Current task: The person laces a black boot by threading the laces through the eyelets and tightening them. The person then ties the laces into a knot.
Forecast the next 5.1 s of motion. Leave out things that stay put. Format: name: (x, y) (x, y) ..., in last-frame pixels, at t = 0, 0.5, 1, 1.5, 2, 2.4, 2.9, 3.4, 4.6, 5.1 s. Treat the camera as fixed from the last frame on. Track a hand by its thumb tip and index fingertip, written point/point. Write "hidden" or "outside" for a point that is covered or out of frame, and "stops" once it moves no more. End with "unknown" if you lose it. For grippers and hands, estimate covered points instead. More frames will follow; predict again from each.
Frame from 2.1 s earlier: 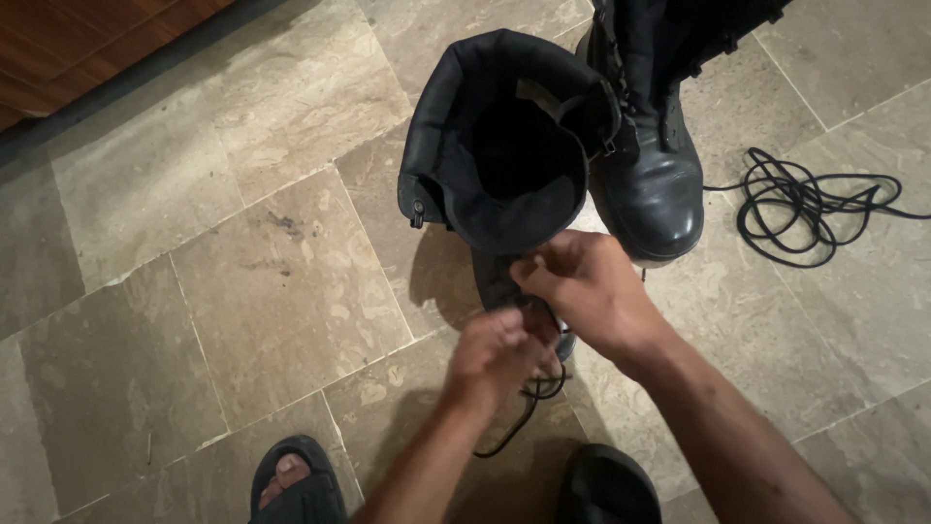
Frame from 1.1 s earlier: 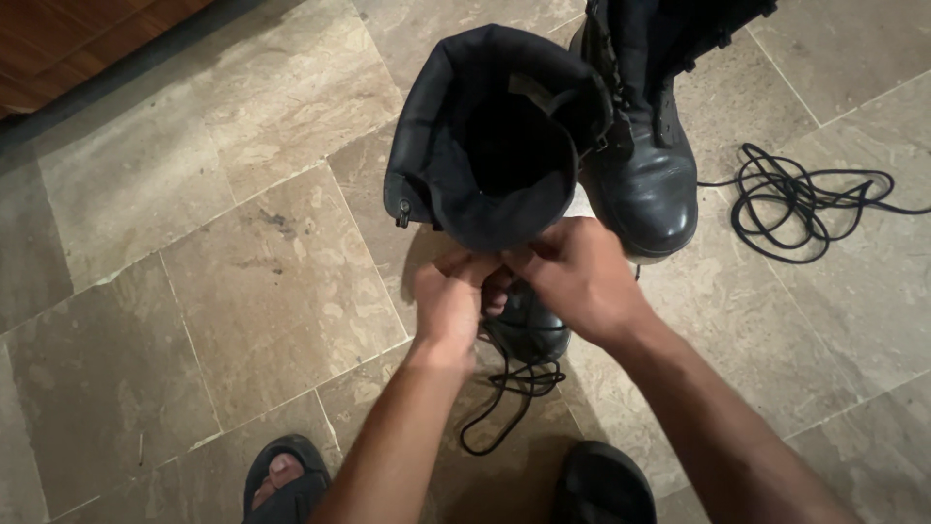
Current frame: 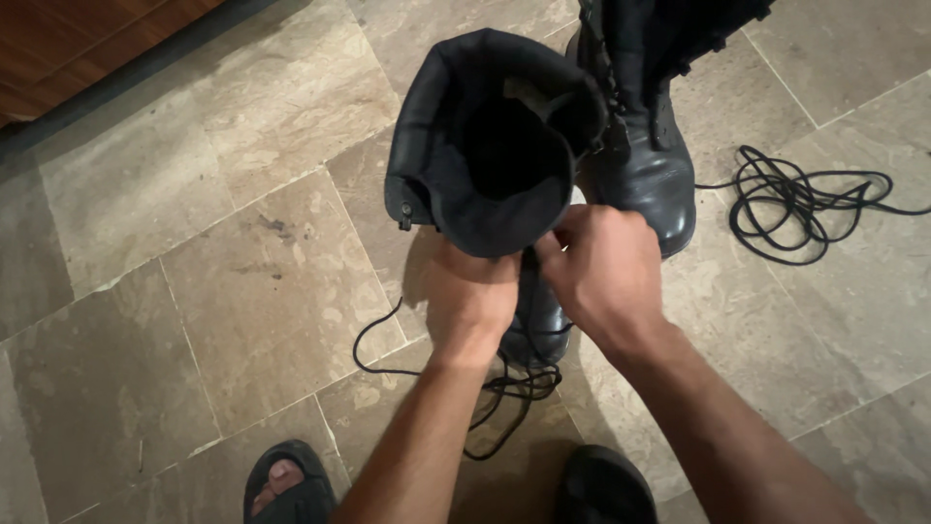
black bootlace: (512, 378) (501, 348) (492, 323) (502, 361) (438, 348) (442, 347) (448, 344) (532, 305) (533, 321) (541, 323)
left hand: (512, 225)/(493, 218) (496, 215)/(494, 242) (363, 231)/(348, 228) (514, 233)/(484, 220) (521, 231)/(520, 254) (523, 231)/(525, 257) (546, 253)/(546, 270) (531, 241)/(536, 252) (570, 367)/(576, 373) (529, 282)/(538, 280)
right hand: (533, 225)/(549, 233) (591, 193)/(594, 218) (674, 209)/(693, 197) (540, 241)/(561, 239) (545, 238)/(532, 266) (545, 242)/(539, 260) (563, 238)/(552, 248) (568, 253)/(565, 271) (539, 292)/(538, 301) (551, 305)/(537, 309)

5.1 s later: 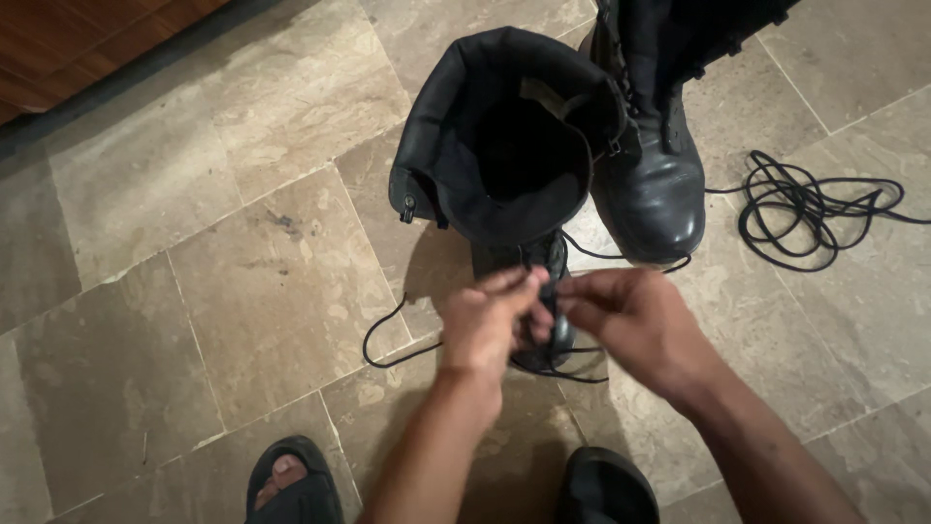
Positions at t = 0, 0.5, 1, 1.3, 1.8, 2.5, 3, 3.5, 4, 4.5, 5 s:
black bootlace: (550, 323) (551, 312) (555, 331) (570, 343) (545, 331) (548, 350) (545, 367) (544, 381) (541, 380) (568, 368) (571, 369)
left hand: (539, 283)/(548, 281) (532, 290)/(551, 292) (536, 287)/(545, 288) (570, 405)/(566, 399) (518, 247)/(536, 248) (520, 303)/(518, 290) (537, 257)/(516, 251) (541, 269)/(523, 287) (444, 252)/(444, 246) (552, 274)/(543, 246) (567, 236)/(564, 204)
right hand: (560, 306)/(546, 310) (567, 307)/(553, 315) (561, 287)/(538, 288) (548, 261)/(532, 267) (568, 354)/(553, 352) (532, 249)/(522, 263) (535, 328)/(525, 337) (546, 243)/(575, 242) (556, 251)/(566, 252) (589, 230)/(589, 232) (589, 223)/(592, 212)

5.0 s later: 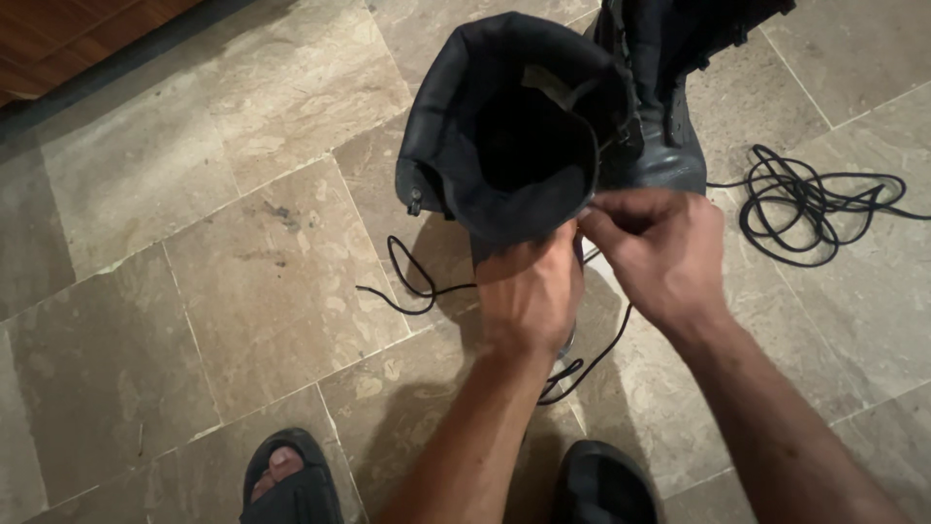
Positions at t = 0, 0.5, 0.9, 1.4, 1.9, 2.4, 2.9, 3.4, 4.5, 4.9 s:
black leather boot: (516, 172) (518, 173) (511, 177) (497, 175) (503, 176) (516, 171) (520, 170) (495, 171) (510, 187) (510, 187)
black bootlace: (570, 364) (567, 368) (562, 373) (549, 376) (538, 381) (545, 379) (547, 381) (517, 383) (534, 381) (542, 384)
left hand: (567, 230)/(564, 198) (556, 223)/(545, 211) (553, 234)/(543, 224) (543, 220)/(523, 200) (540, 228)/(543, 212) (564, 283)/(548, 262) (541, 320)/(556, 307) (539, 261)/(540, 264) (540, 294)/(550, 298) (543, 329)/(552, 340)
right hand: (589, 217)/(592, 206) (590, 243)/(583, 232) (577, 253)/(567, 245) (553, 226)/(554, 198) (556, 223)/(571, 225) (574, 230)/(571, 227) (568, 250)/(558, 263) (523, 329)/(515, 328) (551, 316)/(529, 298) (563, 312)/(548, 315)

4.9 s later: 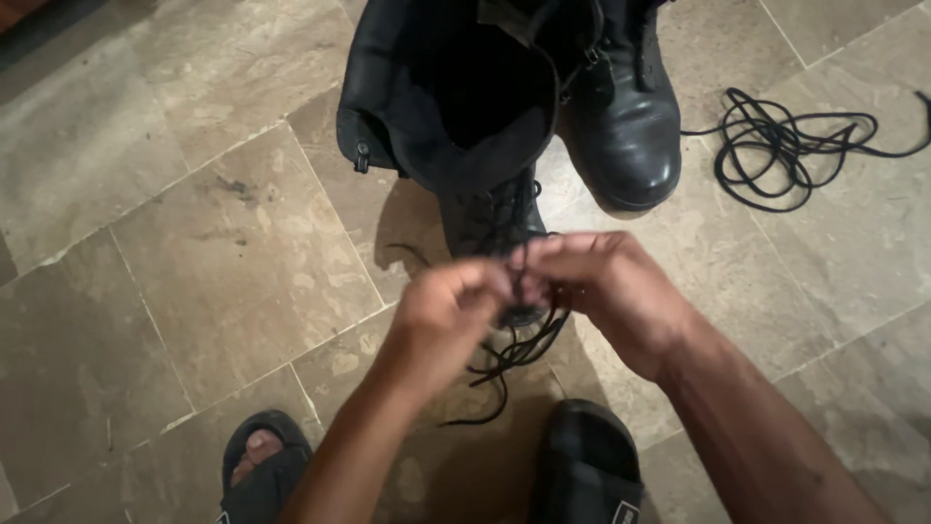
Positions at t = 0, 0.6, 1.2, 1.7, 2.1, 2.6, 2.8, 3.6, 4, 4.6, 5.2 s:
black leather boot: (468, 131) (468, 131) (456, 126) (476, 135) (477, 135) (480, 136) (485, 139) (496, 127) (508, 121) stops
black bootlace: (512, 342) (510, 340) (496, 348) (492, 356) (493, 353) (489, 355) (495, 354) (485, 350) stops
left hand: (511, 285)/(521, 296) (519, 258)/(532, 257) (507, 214)/(513, 220) (504, 247)/(509, 242) (520, 256)/(517, 256) (521, 271)/(515, 277) (485, 335)/(471, 346) (503, 192)/(470, 189) (512, 206)/(509, 197) (499, 201)/(493, 204) (491, 266)/(505, 195)
right hand: (531, 266)/(516, 270) (536, 252)/(506, 224) (491, 326)/(487, 334) (516, 231)/(506, 244) (533, 222)/(518, 244) (534, 236)/(517, 243) (541, 243)/(526, 253) (543, 202)/(547, 223) (546, 204)/(556, 214) (522, 251)/(524, 230) (521, 260)/(525, 246)

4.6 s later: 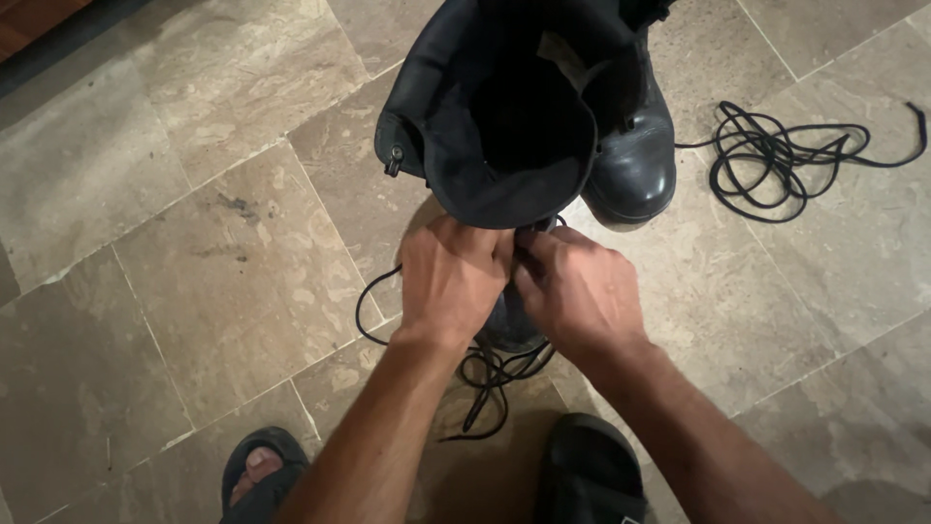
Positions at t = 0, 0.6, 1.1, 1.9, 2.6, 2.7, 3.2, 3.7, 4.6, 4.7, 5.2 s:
black leather boot: (508, 150) (508, 150) (502, 152) (512, 152) (504, 147) (506, 146) (495, 159) (490, 160) (514, 158) (511, 158) (518, 164)
black bootlace: (490, 368) (491, 368) (490, 369) (472, 304) (493, 299) (495, 299) (472, 354) (490, 367) (490, 367) (498, 368) (512, 368)
left hand: (501, 224)/(495, 226) (493, 286)/(507, 218) (515, 266)/(513, 191) (487, 262)/(512, 268) (515, 275)/(541, 254) (515, 273)/(531, 260) (484, 263)/(487, 263) (465, 264)/(475, 263) (516, 274)/(495, 236) (519, 273)/(496, 245) (518, 236)/(485, 209)
right hand: (523, 272)/(525, 252) (522, 282)/(526, 267) (520, 318)/(519, 313) (483, 327)/(498, 348) (493, 323)/(513, 346) (495, 319)/(516, 353) (481, 337)/(505, 344) (491, 249)/(505, 270) (535, 234)/(531, 253) (554, 227)/(553, 246) (576, 209)/(566, 227)

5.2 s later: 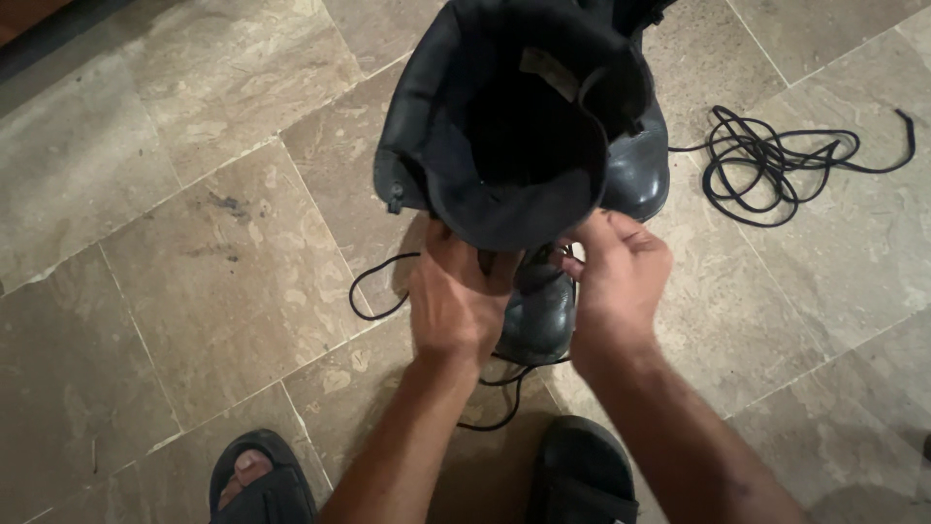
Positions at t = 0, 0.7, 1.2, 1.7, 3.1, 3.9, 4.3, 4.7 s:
black leather boot: (516, 167) (525, 176) (533, 178) (537, 183) (525, 180) (535, 182) (556, 179) (544, 176)
black bootlace: (509, 371) (512, 369) (507, 353) (511, 348) (447, 292) stops
left hand: (516, 239)/(482, 212) (526, 249)/(489, 221) (516, 243)/(492, 239) (501, 239)/(467, 238) (563, 229)/(546, 223) (560, 248)/(555, 227) (564, 239)/(554, 228) (561, 233)/(552, 213)
right hand: (573, 213)/(563, 231) (557, 231)/(576, 223) (576, 234)/(579, 251) (602, 231)/(597, 235) (576, 215)/(581, 251) (594, 226)/(605, 223) (604, 240)/(610, 238) (590, 224)/(611, 228)

